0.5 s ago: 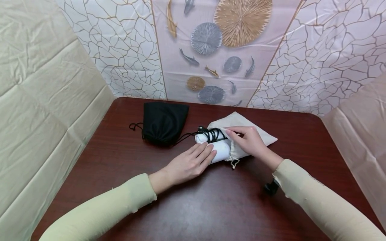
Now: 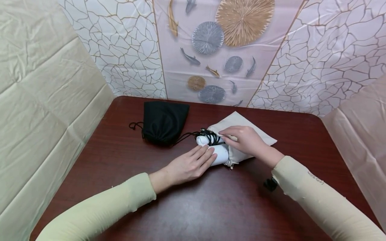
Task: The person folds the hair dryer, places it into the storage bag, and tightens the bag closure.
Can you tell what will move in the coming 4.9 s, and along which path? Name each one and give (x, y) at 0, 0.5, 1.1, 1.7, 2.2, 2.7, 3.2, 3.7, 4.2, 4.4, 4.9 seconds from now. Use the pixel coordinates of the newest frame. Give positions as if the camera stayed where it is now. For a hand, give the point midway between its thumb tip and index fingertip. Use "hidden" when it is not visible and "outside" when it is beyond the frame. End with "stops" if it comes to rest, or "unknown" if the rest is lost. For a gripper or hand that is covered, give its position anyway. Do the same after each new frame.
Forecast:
white folded hair dryer with black cord: (216, 149) (216, 151) (217, 151) (214, 151) (209, 148) (207, 147) (206, 146) (205, 146) (203, 145) (204, 143) (206, 142)
cream drawstring storage bag: (240, 137) (240, 138) (239, 138) (237, 139) (230, 141) (222, 141) (221, 140) (221, 140) (221, 138) (222, 137) (223, 135)
left hand: (214, 158) (215, 160) (216, 162) (214, 160) (211, 154) (209, 153) (209, 150) (205, 151) (203, 149) (206, 146) (211, 142)
right hand: (224, 135) (220, 132) (216, 128) (213, 129) (214, 130) (213, 133) (214, 131) (214, 132) (214, 130) (214, 129) (215, 127)

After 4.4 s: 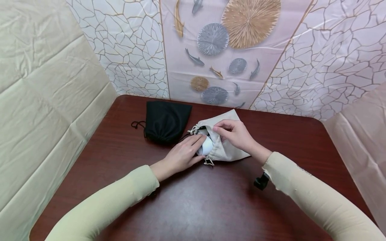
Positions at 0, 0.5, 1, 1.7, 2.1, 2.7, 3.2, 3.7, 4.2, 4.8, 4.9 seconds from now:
cream drawstring storage bag: (224, 138) (225, 136) (226, 136) (231, 136) (228, 135) (225, 134) (223, 133) (221, 134) (221, 134) (219, 132) (218, 132)
left hand: (209, 146) (213, 143) (207, 142) (214, 134) (207, 132) (199, 135) (201, 143) (199, 148) (198, 149) (192, 148) (192, 148)
right hand: (217, 130) (218, 128) (220, 130) (219, 134) (219, 141) (220, 153) (230, 152) (246, 161) (242, 165) (247, 155) (247, 154)

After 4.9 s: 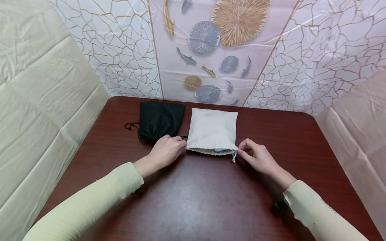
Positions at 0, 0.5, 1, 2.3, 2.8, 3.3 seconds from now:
left hand: (187, 148) (186, 149) (186, 149) (173, 132) (162, 131) (176, 136)
right hand: (241, 151) (235, 154) (237, 156) (269, 148) (279, 149) (262, 146)

